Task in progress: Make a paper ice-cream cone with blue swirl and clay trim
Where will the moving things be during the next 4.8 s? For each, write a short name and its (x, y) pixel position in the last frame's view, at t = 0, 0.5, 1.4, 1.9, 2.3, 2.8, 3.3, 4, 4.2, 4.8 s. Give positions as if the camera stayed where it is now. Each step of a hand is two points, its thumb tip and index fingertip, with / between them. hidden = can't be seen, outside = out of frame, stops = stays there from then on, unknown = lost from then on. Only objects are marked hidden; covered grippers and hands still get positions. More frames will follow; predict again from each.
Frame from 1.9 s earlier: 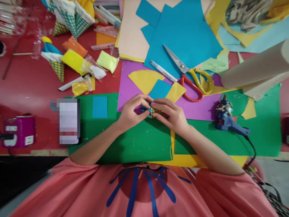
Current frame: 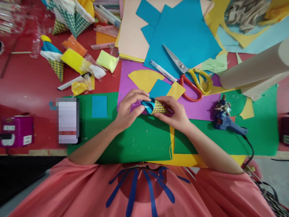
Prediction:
paper ice-cream cone with blue swirl: (154, 107) (158, 104) (155, 109) (155, 108) (155, 111) (160, 108) (163, 110) stops
left hand: (145, 105)/(149, 100) (133, 100)/(134, 109) (147, 105)/(146, 103) (145, 106)/(148, 105) (150, 114)/(153, 114) (154, 112)/(154, 97) (162, 112)/(169, 97) (163, 112)/(173, 98) (161, 114)/(171, 99) (163, 112)/(169, 107)
right hand: (154, 115)/(155, 100) (162, 112)/(157, 98) (158, 116)/(153, 103) (158, 119)/(158, 98) (156, 115)/(153, 110) (163, 111)/(165, 106) (167, 111)/(167, 111) stops

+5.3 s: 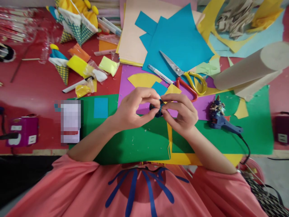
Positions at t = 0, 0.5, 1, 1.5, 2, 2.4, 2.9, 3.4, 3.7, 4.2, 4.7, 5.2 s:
paper ice-cream cone with blue swirl: (157, 108) (157, 100) (162, 94) (159, 94) (157, 97) (157, 101) (157, 100) (155, 106) (155, 109) (157, 102) stops
left hand: (158, 109)/(162, 102) (153, 103)/(151, 89) (156, 107)/(153, 95) (149, 99)/(142, 91) (153, 106)/(153, 106) (154, 105)/(150, 85) (152, 102)/(146, 88) (151, 101)/(146, 82) (149, 97)/(143, 84) (151, 104)/(147, 87) (153, 109)/(151, 93) (154, 107)/(154, 98)
right hand: (163, 111)/(160, 110) (155, 113)/(162, 89) (160, 99)/(158, 83) (158, 100)/(159, 83) (153, 105)/(157, 86) (152, 110)/(157, 92) (152, 110)/(156, 92) (160, 111)/(151, 101) (159, 111)/(149, 103) (153, 115)/(153, 96) (156, 111)/(159, 94) (155, 108)/(159, 96)

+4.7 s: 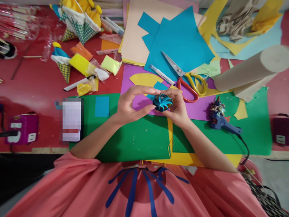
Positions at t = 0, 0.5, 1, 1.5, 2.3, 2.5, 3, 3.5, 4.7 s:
paper ice-cream cone with blue swirl: (163, 103) (161, 102) (163, 100) (164, 100) (153, 98) (152, 98) (154, 106) (151, 104) (150, 103)
left hand: (156, 108)/(154, 92) (156, 107)/(157, 97) (156, 103)/(151, 95) (156, 103)/(150, 95) (160, 110)/(159, 86) (156, 108)/(158, 88) (153, 115)/(160, 98) (153, 113)/(158, 96) (155, 111)/(158, 97)
right hand: (157, 110)/(161, 94) (157, 108)/(161, 96) (160, 107)/(163, 90) (162, 103)/(164, 90) (157, 104)/(159, 97) (163, 97)/(166, 98) (159, 102)/(161, 108) (159, 106)/(159, 108) (161, 108)/(156, 108)

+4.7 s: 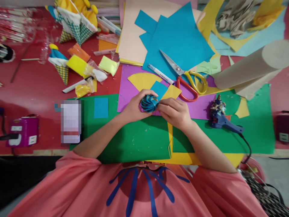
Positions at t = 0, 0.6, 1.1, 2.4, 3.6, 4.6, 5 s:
paper ice-cream cone with blue swirl: (149, 104) (148, 103) (136, 86) (133, 86) stops
small clear bag of yellow clay: (84, 89) (84, 89) (84, 89) (150, 107) (158, 99) (157, 100) (155, 102)
left hand: (154, 111)/(156, 97) (153, 107)/(156, 95) (133, 92)/(140, 80) (147, 98)/(141, 100) (143, 97)/(141, 98) (132, 99)/(132, 105) (134, 93)/(134, 101)
right hand: (160, 109)/(155, 108) (166, 103)/(165, 105) (159, 105)/(157, 105) (156, 108)/(156, 105) (157, 107)/(157, 94) (157, 108)/(158, 97) (153, 111)/(154, 100)

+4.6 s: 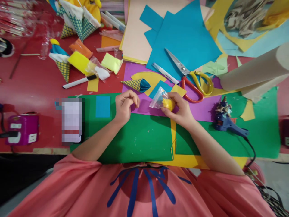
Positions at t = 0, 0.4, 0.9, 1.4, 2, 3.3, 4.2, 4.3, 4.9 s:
small clear bag of yellow clay: (163, 101) (160, 103) (160, 104) (158, 106) (158, 103) (161, 105) (161, 104) (160, 106) (160, 109)
left hand: (135, 99)/(135, 105) (138, 93)/(137, 101) (145, 98)/(145, 100) (145, 100)/(144, 99) (157, 112)/(151, 111) (152, 107)/(154, 103) (153, 103)/(151, 100) (154, 103)/(150, 100) (155, 106)/(151, 100)
right hand: (161, 109)/(163, 98) (157, 112)/(158, 100) (163, 107)/(159, 99) (160, 109)/(158, 102) (157, 112)/(154, 113) (167, 103)/(167, 104) (159, 109)/(158, 98) (159, 111)/(157, 99) (154, 117)/(155, 99)

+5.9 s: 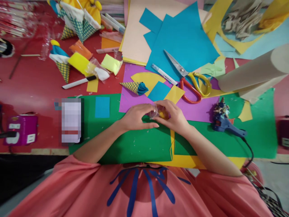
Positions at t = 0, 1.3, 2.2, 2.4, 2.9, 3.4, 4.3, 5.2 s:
small clear bag of yellow clay: (158, 112) (159, 105) (159, 103) (159, 105) (159, 107) (159, 111) (159, 106) (159, 108)
left hand: (158, 125)/(156, 113) (153, 109)/(150, 111) (142, 101)/(150, 104) (149, 103)/(152, 101) (153, 114)/(155, 104) (155, 117)/(157, 107) (152, 109)/(152, 104) (154, 112)/(155, 107)
right hand: (152, 118)/(152, 104) (156, 114)/(157, 102) (160, 110)/(159, 103) (159, 112)/(158, 105) (158, 111)/(159, 104) (156, 113)/(158, 111) (158, 107)/(160, 104) (158, 109)/(162, 107)

